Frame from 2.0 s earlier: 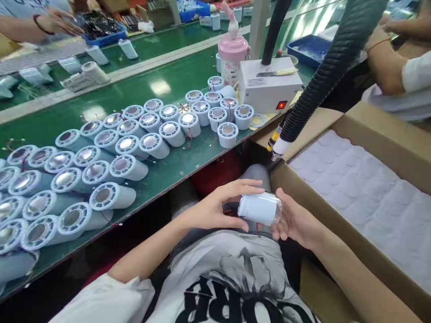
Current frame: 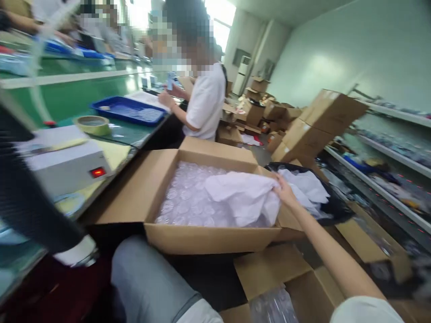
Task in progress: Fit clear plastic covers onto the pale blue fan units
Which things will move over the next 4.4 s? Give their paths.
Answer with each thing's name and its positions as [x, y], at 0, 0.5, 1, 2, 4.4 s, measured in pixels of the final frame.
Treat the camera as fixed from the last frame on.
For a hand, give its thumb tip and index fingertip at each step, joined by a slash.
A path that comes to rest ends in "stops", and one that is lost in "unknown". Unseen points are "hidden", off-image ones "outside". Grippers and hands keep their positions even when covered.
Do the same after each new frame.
white packing sheet: [244, 197] [309, 184] [308, 196] stops
right hand: [268, 183]/[269, 178] [310, 180]/[313, 176] [224, 198]/[223, 189] [221, 190]/[221, 187] unknown

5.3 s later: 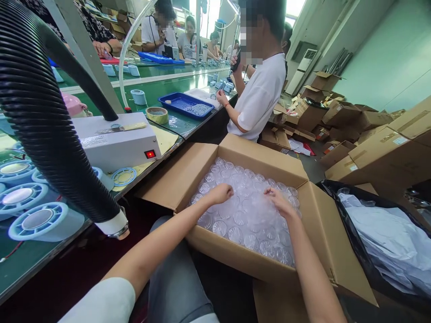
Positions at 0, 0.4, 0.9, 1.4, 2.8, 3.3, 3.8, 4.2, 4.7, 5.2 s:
bunch of thin clear plastic wrap: [257, 205] [264, 217] [262, 206] [259, 203] hidden [260, 218] [267, 210] [289, 210] [252, 211] [259, 226]
left hand: [233, 200]/[232, 197] [237, 211]/[236, 208] [237, 185]/[236, 183] [236, 183]/[236, 181] [249, 200]/[248, 195] [237, 194]/[235, 190] [247, 213]/[246, 209] [248, 211]/[248, 207] [239, 180]/[237, 178] [244, 216]/[244, 210]

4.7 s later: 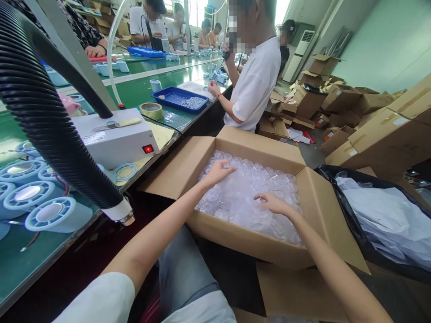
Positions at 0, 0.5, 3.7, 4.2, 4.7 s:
bunch of thin clear plastic wrap: [251, 199] [257, 212] [262, 210] hidden hidden
left hand: [236, 170]/[234, 168] [242, 203]/[242, 198] [224, 182]/[229, 179] [251, 218]/[249, 208] [259, 217]/[257, 211]
right hand: [253, 207]/[253, 204] [258, 209]/[258, 205] [249, 215]/[249, 214] unknown

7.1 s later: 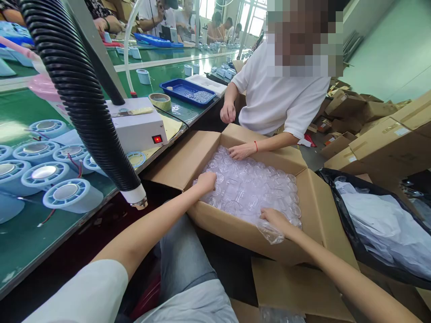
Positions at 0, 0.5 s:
bunch of thin clear plastic wrap: [271, 228] [283, 223]
left hand: [218, 186]/[216, 181] [228, 194]/[227, 188]
right hand: [256, 220]/[259, 220] [276, 205]/[277, 208]

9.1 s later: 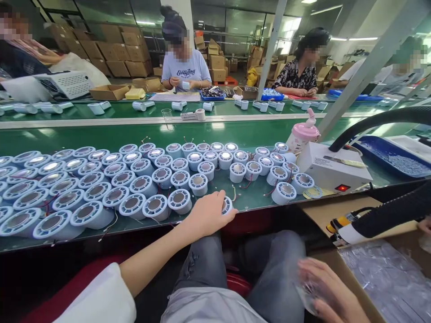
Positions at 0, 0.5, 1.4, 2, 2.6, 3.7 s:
pale blue fan unit: [224, 207] [254, 248] [273, 256] [273, 261] [325, 249] [306, 257]
clear plastic cover: hidden [281, 257] [289, 264] [290, 268] [333, 265] outside
left hand: [235, 211]/[226, 208] [263, 266]/[267, 239] [273, 284]/[282, 236] [269, 292]/[283, 241] [331, 251]/[327, 235] [317, 260]/[312, 253]

